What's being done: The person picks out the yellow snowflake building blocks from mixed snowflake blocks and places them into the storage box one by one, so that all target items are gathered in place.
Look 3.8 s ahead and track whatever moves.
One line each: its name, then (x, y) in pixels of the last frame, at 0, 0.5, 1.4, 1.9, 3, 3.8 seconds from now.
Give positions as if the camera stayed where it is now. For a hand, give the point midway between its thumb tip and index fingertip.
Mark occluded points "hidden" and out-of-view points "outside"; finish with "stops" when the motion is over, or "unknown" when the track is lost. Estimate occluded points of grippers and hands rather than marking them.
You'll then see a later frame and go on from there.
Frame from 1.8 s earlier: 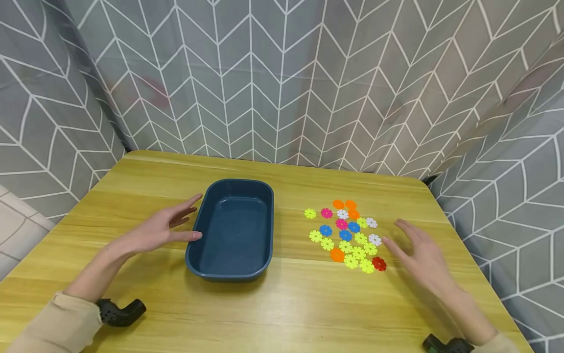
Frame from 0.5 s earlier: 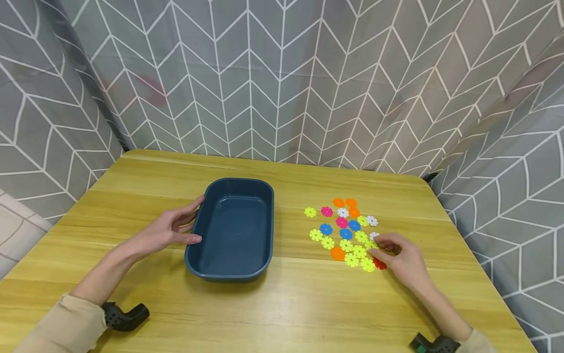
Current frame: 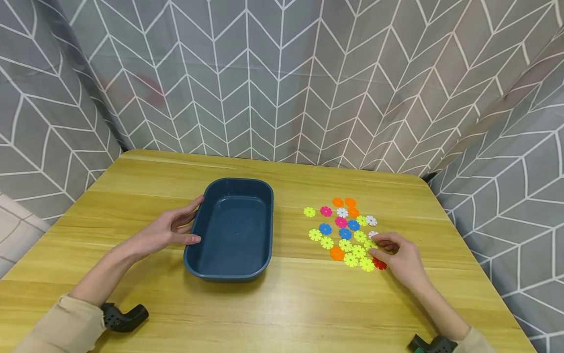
yellow snowflake block: (370, 246) (371, 245) (371, 245) (371, 245) (360, 234) (310, 223)
right hand: (371, 246) (371, 246) (371, 246) (371, 245) (361, 235) (310, 223)

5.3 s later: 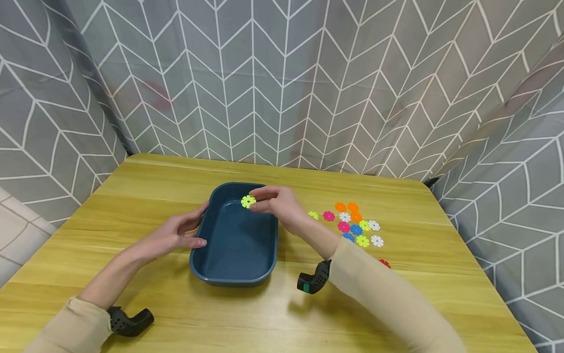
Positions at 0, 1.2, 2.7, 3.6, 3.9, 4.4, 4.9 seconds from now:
yellow snowflake block: (248, 202) (228, 197) (233, 208) stops
right hand: (247, 201) (227, 196) (231, 207) (234, 204) (235, 206) (231, 199) (251, 199)

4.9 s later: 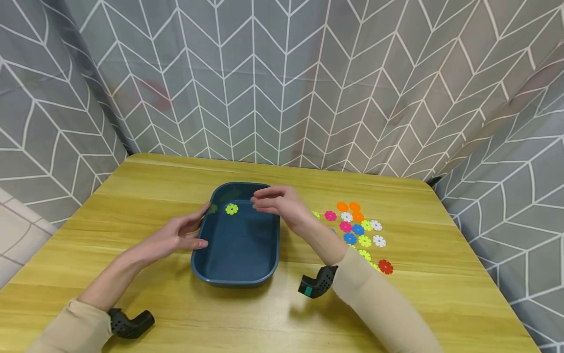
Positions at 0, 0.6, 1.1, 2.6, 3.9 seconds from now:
right hand: (252, 199) (302, 210) (342, 214) (375, 217) (369, 223)

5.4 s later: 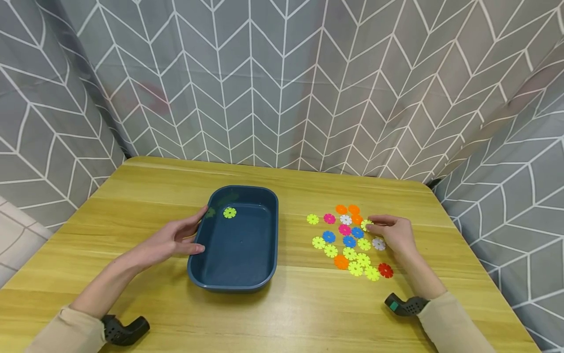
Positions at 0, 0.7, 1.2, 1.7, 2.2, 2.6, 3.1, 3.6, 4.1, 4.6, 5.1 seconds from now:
yellow snowflake block: (366, 226) (360, 222) (351, 221) (334, 219) (321, 217) (312, 215) (302, 213) (283, 212) (266, 211) (249, 209) (236, 206)
right hand: (368, 222) (363, 220) (353, 220) (336, 219) (322, 217) (313, 215) (302, 213) (284, 212) (265, 211) (247, 209) (234, 205)

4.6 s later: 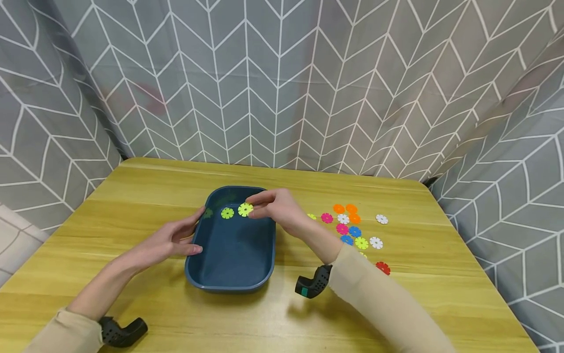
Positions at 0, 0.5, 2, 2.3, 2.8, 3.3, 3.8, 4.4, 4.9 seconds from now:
yellow snowflake block: (246, 209) (233, 206) (223, 214) (223, 216) (224, 224) stops
right hand: (244, 209) (231, 205) (222, 212) (222, 215) (222, 222) stops

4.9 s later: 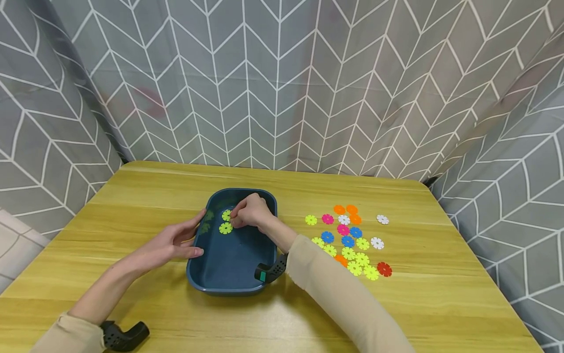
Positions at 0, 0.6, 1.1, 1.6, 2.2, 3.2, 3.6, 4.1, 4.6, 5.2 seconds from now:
right hand: (227, 223) (232, 210) (258, 210) (288, 212) (331, 218) (362, 234) (365, 236) (361, 241) stops

